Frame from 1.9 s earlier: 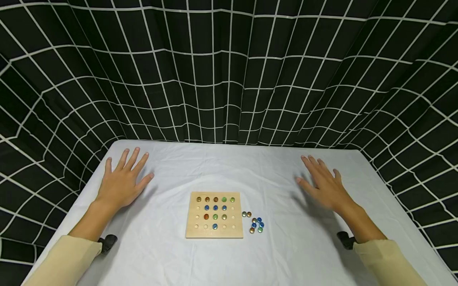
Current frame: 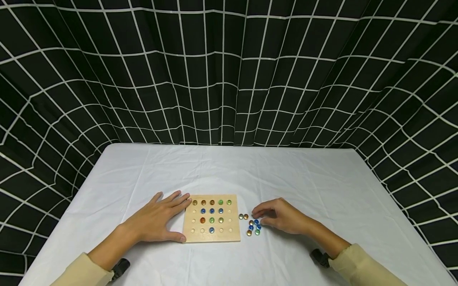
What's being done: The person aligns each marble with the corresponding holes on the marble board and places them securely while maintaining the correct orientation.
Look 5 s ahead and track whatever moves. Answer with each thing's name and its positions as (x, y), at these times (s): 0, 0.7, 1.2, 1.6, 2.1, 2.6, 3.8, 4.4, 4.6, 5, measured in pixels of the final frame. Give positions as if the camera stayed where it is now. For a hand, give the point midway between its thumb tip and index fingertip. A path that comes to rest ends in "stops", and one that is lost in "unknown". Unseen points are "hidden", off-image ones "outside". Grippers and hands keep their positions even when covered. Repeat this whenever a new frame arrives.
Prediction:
blue glass marble: (256, 222) (256, 222) (255, 220) (249, 218) (235, 225) (232, 229) stops
amber glass marble: (245, 216) (245, 216) (245, 216) (245, 216) (245, 216) (245, 216) (245, 216) (245, 215) (244, 211) (237, 212)
right hand: (260, 220) (259, 221) (258, 219) (252, 216) (237, 224) (233, 228) (249, 216) (247, 215) (247, 210) (240, 210)

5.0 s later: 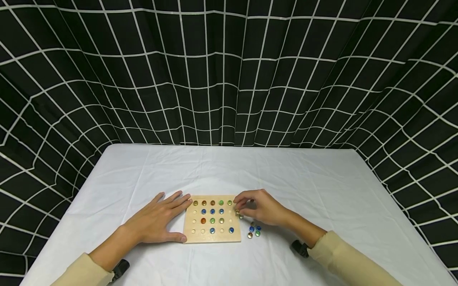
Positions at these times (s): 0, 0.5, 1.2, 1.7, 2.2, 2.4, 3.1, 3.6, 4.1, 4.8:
amber glass marble: (238, 212) (231, 219) stops
clear glass marble: (241, 217) (241, 217) (241, 217) (241, 217) (241, 216) (241, 216) (235, 212) (231, 211) stops
right hand: (241, 210) (233, 217) (242, 213) (244, 214) (243, 216) (243, 216) (237, 210) (233, 211) (237, 208) (253, 218)

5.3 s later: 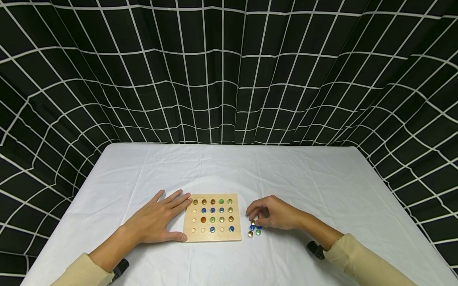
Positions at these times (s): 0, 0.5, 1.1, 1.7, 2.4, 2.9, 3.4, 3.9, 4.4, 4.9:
amber glass marble: (253, 222) (253, 222) (250, 220) (237, 217) (222, 225) (222, 229) stops
right hand: (255, 221) (254, 221) (252, 219) (239, 216) (224, 226) (224, 227) (242, 213) (261, 220) (260, 224) (257, 223)

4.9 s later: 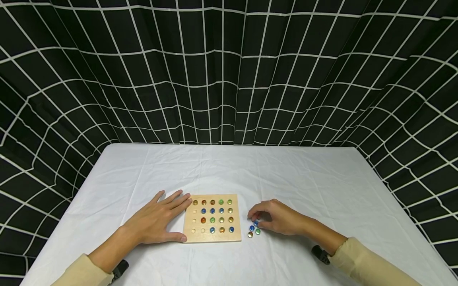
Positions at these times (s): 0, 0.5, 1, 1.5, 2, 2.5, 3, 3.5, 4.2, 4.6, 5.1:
light blue glass marble: (256, 222) (241, 219) (222, 220) (205, 227) stops
right hand: (257, 223) (242, 218) (223, 220) (207, 226) (203, 231) (206, 227) (231, 221) (249, 223) (252, 229) stops

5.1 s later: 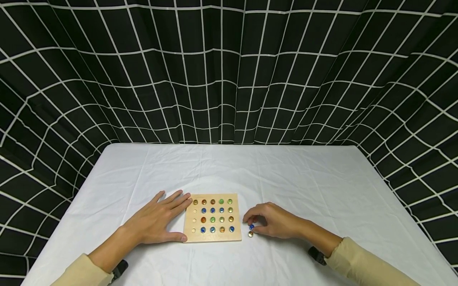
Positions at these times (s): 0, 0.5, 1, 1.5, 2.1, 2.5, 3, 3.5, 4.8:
blue glass marble: (252, 226) (245, 222) (231, 218) (219, 220) (205, 223) (198, 226) (194, 229) stops
right hand: (252, 228) (246, 222) (231, 218) (220, 221) (206, 224) (200, 227) (194, 230) (197, 227) (255, 221)

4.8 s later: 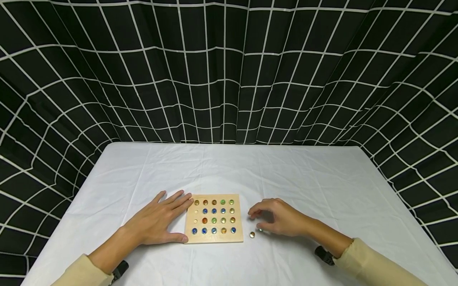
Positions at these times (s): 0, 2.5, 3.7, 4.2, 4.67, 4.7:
green glass marble: (260, 230) (234, 217) (204, 218) (197, 221) stops
right hand: (257, 222) (236, 217) (207, 217) (199, 220) stops

